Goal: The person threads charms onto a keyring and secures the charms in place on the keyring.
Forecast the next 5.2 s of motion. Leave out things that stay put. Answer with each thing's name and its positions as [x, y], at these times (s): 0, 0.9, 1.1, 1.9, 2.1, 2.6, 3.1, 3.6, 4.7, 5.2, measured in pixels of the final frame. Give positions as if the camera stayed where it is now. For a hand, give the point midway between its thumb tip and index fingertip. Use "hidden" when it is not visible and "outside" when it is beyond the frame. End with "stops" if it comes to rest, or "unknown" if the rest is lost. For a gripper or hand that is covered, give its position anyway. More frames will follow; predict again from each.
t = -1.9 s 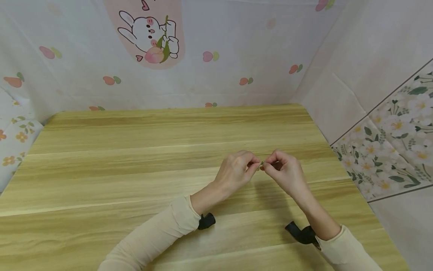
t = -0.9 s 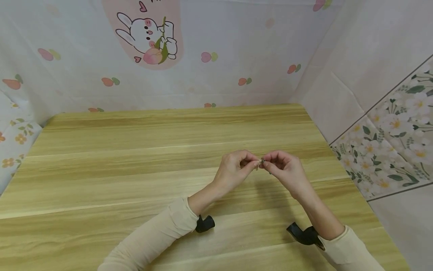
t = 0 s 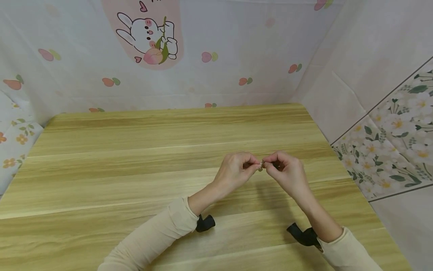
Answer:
silver key with keyring: [260, 168] [257, 169] [257, 168] [256, 167] [256, 166] [254, 167] [254, 167] [252, 166] [255, 167] [256, 167]
small green bottle charm: [275, 164] [273, 167] [273, 166] [265, 165] [266, 165] [264, 166] [266, 169] [261, 164] stops

